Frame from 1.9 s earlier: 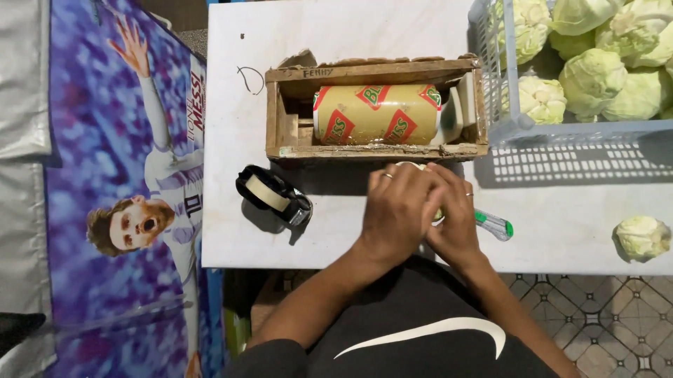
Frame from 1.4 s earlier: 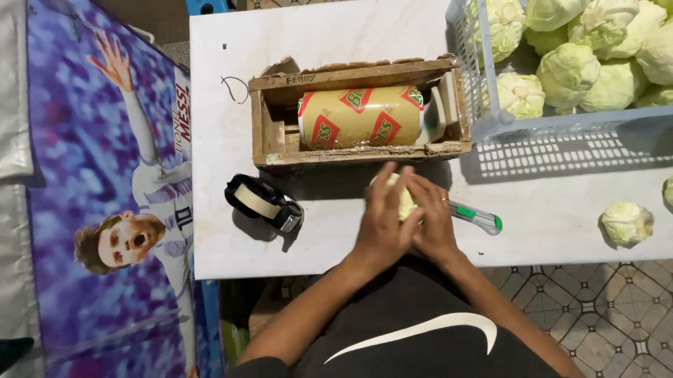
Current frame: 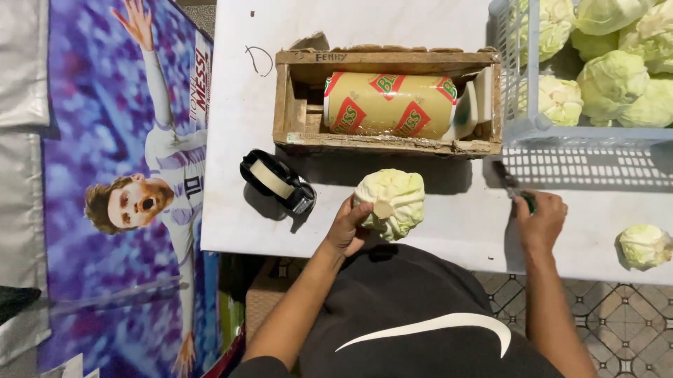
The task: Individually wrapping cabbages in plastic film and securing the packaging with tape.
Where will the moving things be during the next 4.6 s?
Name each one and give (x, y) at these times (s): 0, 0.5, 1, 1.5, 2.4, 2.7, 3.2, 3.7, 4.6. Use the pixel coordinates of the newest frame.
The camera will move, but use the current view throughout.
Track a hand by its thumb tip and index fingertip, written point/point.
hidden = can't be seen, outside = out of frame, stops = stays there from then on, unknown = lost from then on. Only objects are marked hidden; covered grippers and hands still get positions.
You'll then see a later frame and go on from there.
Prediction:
green utility knife: (519, 191) (553, 199) stops
left hand: (372, 206)/(380, 185) (397, 220)/(383, 179) (389, 202)/(373, 177) (382, 193)/(361, 182) (362, 121)/(365, 111) (370, 123)/(366, 122) (374, 128)/(368, 128) (356, 131)/(356, 129) (384, 129)/(382, 131)
right hand: (517, 196)/(525, 190) (493, 166)/(498, 160) (432, 125)/(451, 92) (436, 97)/(450, 79) (433, 98)/(446, 79) (441, 97)/(454, 82) (395, 126)/(401, 111) (440, 143)/(437, 130) (471, 143)/(468, 141)

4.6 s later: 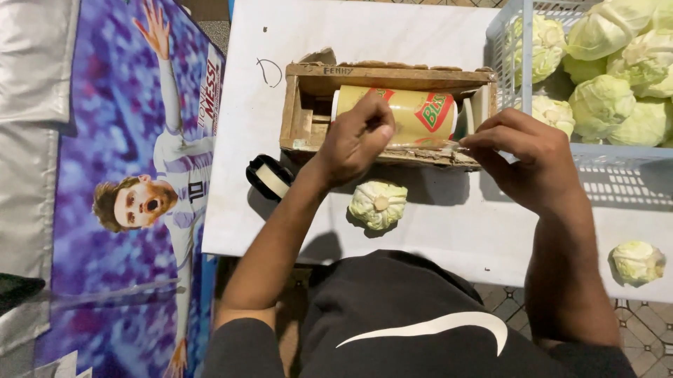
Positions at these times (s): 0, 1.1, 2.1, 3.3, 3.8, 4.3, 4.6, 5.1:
pale green cabbage: (377, 205) (373, 206) (398, 199) (403, 177) (399, 147) (400, 152) stops
left hand: (387, 129)/(385, 131) (451, 135)/(454, 131) (450, 126)/(452, 124) (455, 134)/(449, 133) (413, 184)/(411, 189) (408, 197)/(416, 186) (399, 191)/(400, 173) (398, 181)/(390, 179)
right hand: (467, 146)/(464, 144) (389, 224)/(373, 195) (433, 193)/(399, 181) (421, 145)/(396, 151) (454, 131)/(389, 129) (423, 137)/(387, 144) (426, 136)/(389, 143) (428, 138)/(391, 152)

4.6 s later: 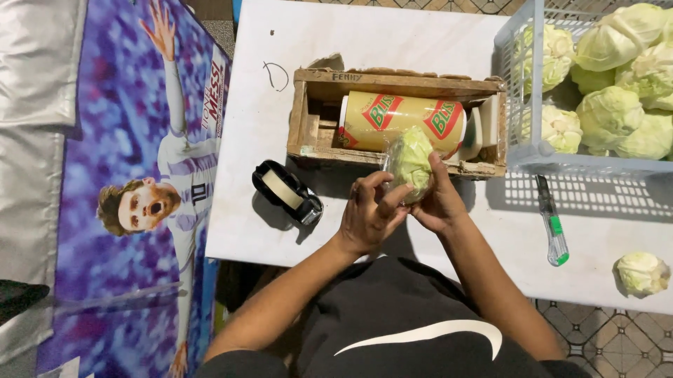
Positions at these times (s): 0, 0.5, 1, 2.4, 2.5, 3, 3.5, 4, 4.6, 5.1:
pale green cabbage: (409, 164) (413, 163) (416, 173) (406, 187) (406, 188) (409, 183) (408, 175) (407, 167) (399, 173) (399, 183)
left hand: (408, 203)/(410, 186) (409, 195)/(401, 192) (398, 197)/(444, 169) (462, 148)/(450, 148) (462, 148)/(453, 148) (468, 141)/(457, 141) (488, 160)/(467, 158) (430, 247)/(417, 255) (404, 216)/(397, 217) (383, 220)/(390, 193)
right hand: (436, 148)/(398, 153) (437, 150)/(400, 163) (435, 163)/(404, 173) (423, 204)/(424, 161) (424, 205)/(421, 159) (446, 175)/(419, 163) (444, 157)/(421, 157) (473, 150)/(416, 151) (417, 180)/(421, 151) (416, 192)/(420, 160)

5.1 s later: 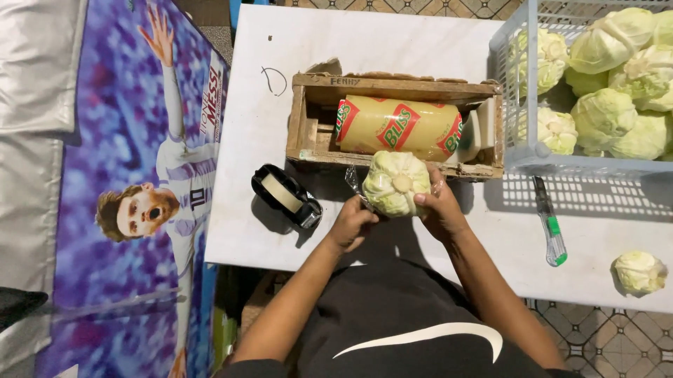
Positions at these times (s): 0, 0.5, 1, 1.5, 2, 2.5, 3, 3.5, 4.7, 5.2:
pale green cabbage: (396, 184) (397, 195) (400, 192) (402, 201) (407, 204) (403, 196) (404, 199) (407, 204) (400, 200) (395, 202)
left hand: (381, 221)/(388, 195) (393, 198)/(390, 186) (398, 218)/(393, 178) (396, 221)/(396, 180) (396, 215)/(403, 186) (380, 205)/(373, 178) (373, 212)/(384, 224) (377, 181)/(401, 205) (392, 196)/(386, 174) (382, 204)/(382, 176)
right hand: (413, 193)/(417, 161) (411, 218)/(418, 168) (434, 216)/(440, 176) (452, 189)/(406, 204) (434, 185)/(407, 195) (420, 203)/(411, 180) (410, 221)/(418, 185) (413, 231)/(421, 176) (442, 216)/(446, 189) (566, 240)/(576, 224)

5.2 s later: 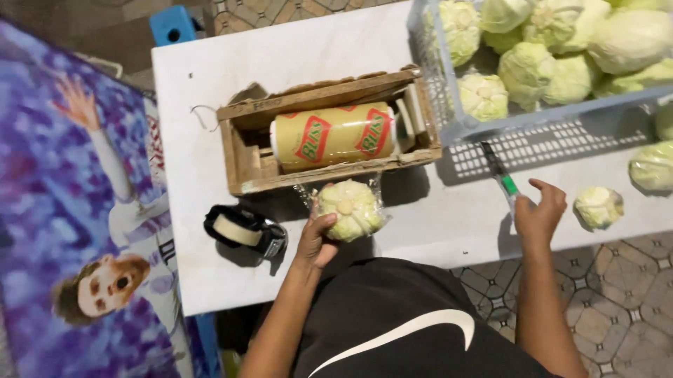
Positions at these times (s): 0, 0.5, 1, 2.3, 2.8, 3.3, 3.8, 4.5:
pale green cabbage: (349, 209) (349, 211) (350, 210) (348, 219) (347, 245) (373, 230) (379, 231) (390, 237)
green utility knife: (505, 180) (506, 181) (451, 151) (421, 161) (471, 191) (465, 209) stops
left hand: (335, 216)/(332, 186) (335, 211)/(333, 185) (338, 215)/(331, 186) (334, 226)/(328, 197) (331, 253)/(329, 218) (365, 242)/(351, 194) (373, 223)/(365, 193) (332, 205)/(345, 195)
right hand: (525, 197)/(530, 180) (503, 204)/(516, 193) (458, 166)/(458, 150) (453, 166)/(429, 153) (486, 203)/(477, 182) (438, 242)/(427, 199) (396, 244)/(394, 201) (407, 258)/(409, 211)

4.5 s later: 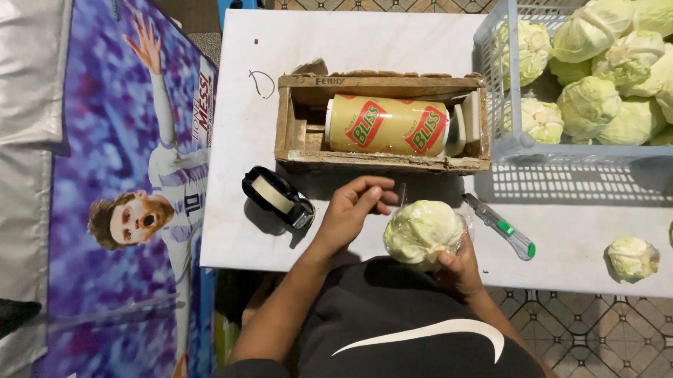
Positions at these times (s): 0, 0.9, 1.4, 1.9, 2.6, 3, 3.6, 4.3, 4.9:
left hand: (378, 188)/(392, 182) (377, 200)/(378, 203) (385, 223)/(391, 212) (369, 196)/(375, 197) (391, 219)/(386, 220) (394, 208)/(387, 210) (379, 189)/(373, 195) (390, 215)/(384, 220) (402, 220)/(407, 213)
right hand: (438, 256)/(446, 213) (428, 257)/(447, 212) (427, 263)/(446, 212) (425, 254)/(442, 213) (425, 254)/(443, 211) (422, 252)/(443, 210) (425, 259)/(449, 214) (437, 258)/(455, 215) (444, 267)/(450, 214)

